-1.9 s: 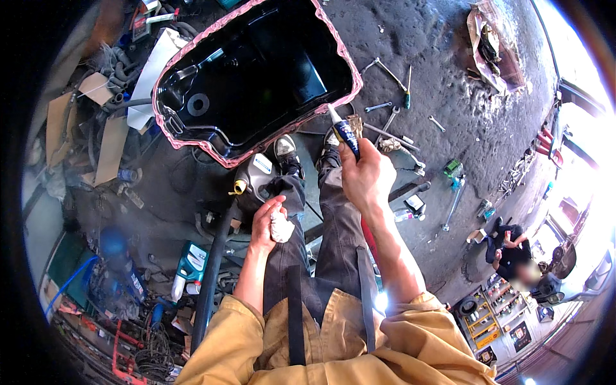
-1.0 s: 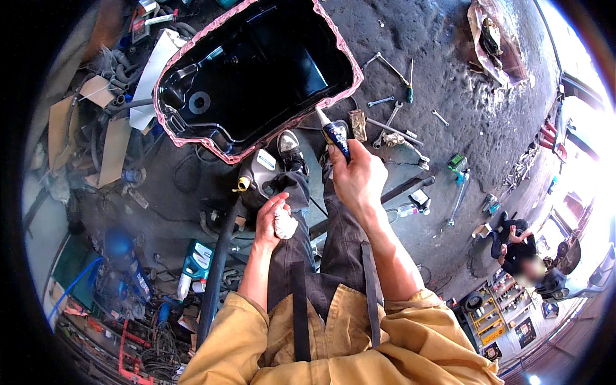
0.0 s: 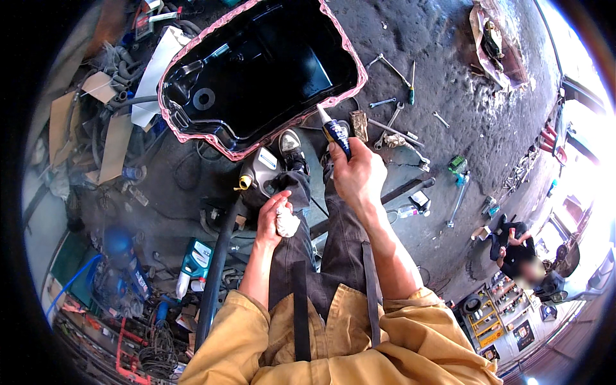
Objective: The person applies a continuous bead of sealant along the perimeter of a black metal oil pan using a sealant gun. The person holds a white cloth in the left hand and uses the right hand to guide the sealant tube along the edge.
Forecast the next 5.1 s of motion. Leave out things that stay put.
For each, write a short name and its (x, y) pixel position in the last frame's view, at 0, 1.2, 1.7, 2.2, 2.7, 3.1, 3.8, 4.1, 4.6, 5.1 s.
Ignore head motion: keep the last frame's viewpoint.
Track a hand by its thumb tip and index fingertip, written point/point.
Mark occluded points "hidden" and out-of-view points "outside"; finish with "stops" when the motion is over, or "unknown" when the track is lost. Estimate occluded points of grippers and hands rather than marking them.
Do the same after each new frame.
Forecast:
blue sealant tube with white nozzle: (336, 134) (335, 133) (334, 133) (329, 137) (320, 140) (312, 145) (327, 139) (313, 143) (313, 147) (323, 141)
right hand: (332, 145)/(343, 153) (332, 145)/(345, 155) (331, 146)/(345, 156) (327, 149)/(341, 158) (319, 153)/(335, 164) (312, 158)/(330, 169) (326, 152)/(342, 162) (313, 155)/(331, 165) (313, 160)/(330, 169) (322, 153)/(338, 164)

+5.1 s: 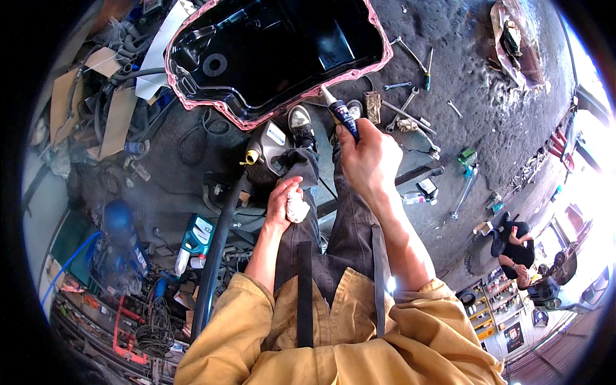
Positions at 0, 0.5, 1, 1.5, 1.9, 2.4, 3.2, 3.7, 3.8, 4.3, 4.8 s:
blue sealant tube with white nozzle: (342, 116) (327, 119) (338, 120) (334, 121) (320, 123) (311, 127) (318, 125) (310, 128) (314, 126) (324, 120) (323, 119)
right hand: (341, 128)/(356, 141) (327, 133)/(344, 145) (337, 133)/(354, 146) (333, 134)/(350, 148) (321, 137)/(340, 150) (312, 142)/(332, 154) (319, 140)/(337, 151) (311, 144)/(328, 154) (316, 142)/(333, 152) (326, 137)/(342, 144) (326, 136)/(343, 142)

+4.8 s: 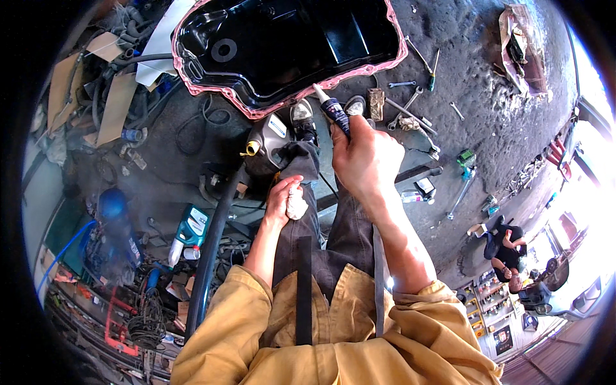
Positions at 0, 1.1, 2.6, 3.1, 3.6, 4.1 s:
blue sealant tube with white nozzle: (334, 113) (357, 103) (369, 100) (368, 101) (362, 103) (358, 105)
right hand: (336, 130)/(353, 138) (357, 119)/(373, 131) (366, 113)/(380, 128) (365, 114)/(379, 129) (359, 117)/(373, 132) (356, 119)/(369, 132)

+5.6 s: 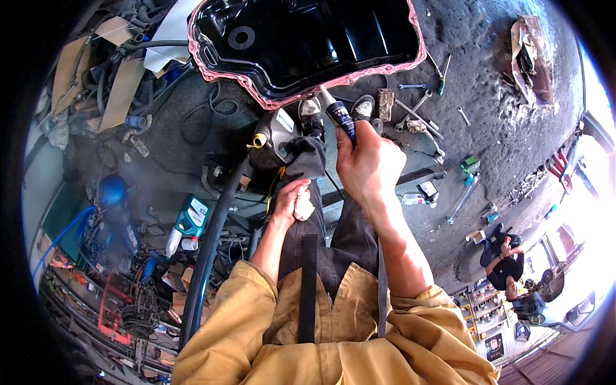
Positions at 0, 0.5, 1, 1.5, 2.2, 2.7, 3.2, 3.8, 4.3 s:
blue sealant tube with white nozzle: (339, 116) (326, 119) (325, 120) (319, 122) (334, 119) (323, 123) (329, 123) stops
right hand: (339, 131)/(357, 146) (327, 136)/(346, 149) (325, 137)/(344, 149) (322, 144)/(339, 149) (336, 137)/(351, 147) (324, 139)/(341, 151) stops

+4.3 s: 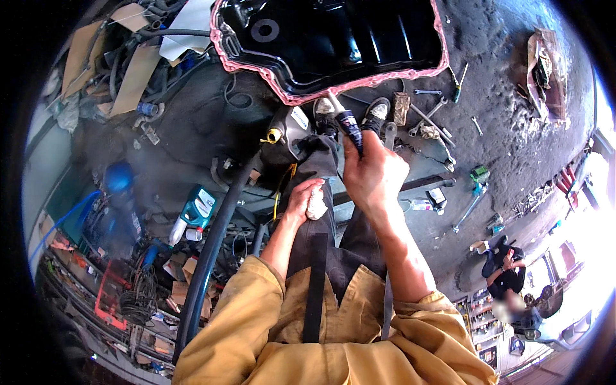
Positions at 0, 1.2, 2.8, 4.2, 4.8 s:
blue sealant tube with white nozzle: (347, 124) (328, 128) (305, 107) (314, 144) (323, 165)
crumpled white cloth: (316, 205) (317, 206) (320, 205) (306, 200) (226, 119)
left hand: (317, 184)/(322, 181) (318, 183)/(324, 182) (319, 185)/(325, 182) (303, 177)/(308, 170) (243, 86)/(253, 80)
right hand: (346, 142)/(362, 153) (331, 145)/(346, 156) (306, 123)/(326, 132) (313, 160)/(332, 169) (322, 179)/(330, 174)

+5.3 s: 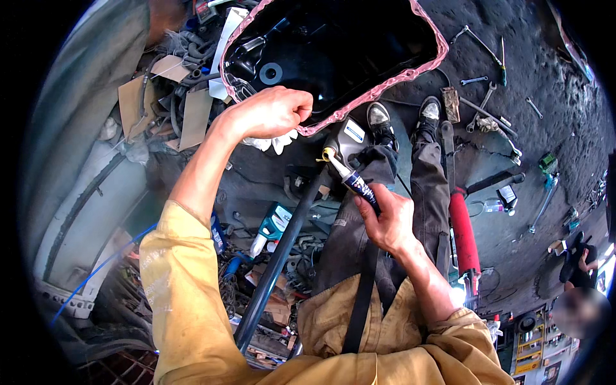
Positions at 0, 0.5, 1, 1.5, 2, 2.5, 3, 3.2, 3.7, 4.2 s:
blue sealant tube with white nozzle: (357, 185) (361, 185) (358, 189) (351, 189) (346, 193) (351, 192) (364, 181) (399, 160) outside outside
crumpled white cloth: (272, 141) (257, 146) (267, 204) (264, 193) (236, 151) (226, 164) (332, 222) (353, 219) (381, 225) (379, 224)
left hand: (290, 113)/(293, 116) (270, 113)/(279, 109) (277, 172)/(283, 167) (252, 155)/(255, 150) (239, 115)/(250, 103) (223, 124)/(229, 120) (330, 188)/(329, 196) (358, 192)/(353, 194) (378, 206)/(374, 204) (382, 205)/(379, 205)
right hand: (358, 200)/(368, 196) (363, 198)/(371, 195) (358, 202)/(367, 199) (350, 204)/(361, 201) (348, 206)/(358, 204) (351, 205)/(359, 201) (364, 195)/(373, 191) (395, 175)/(406, 174) (439, 2)/(457, 24) outside/(437, 5)

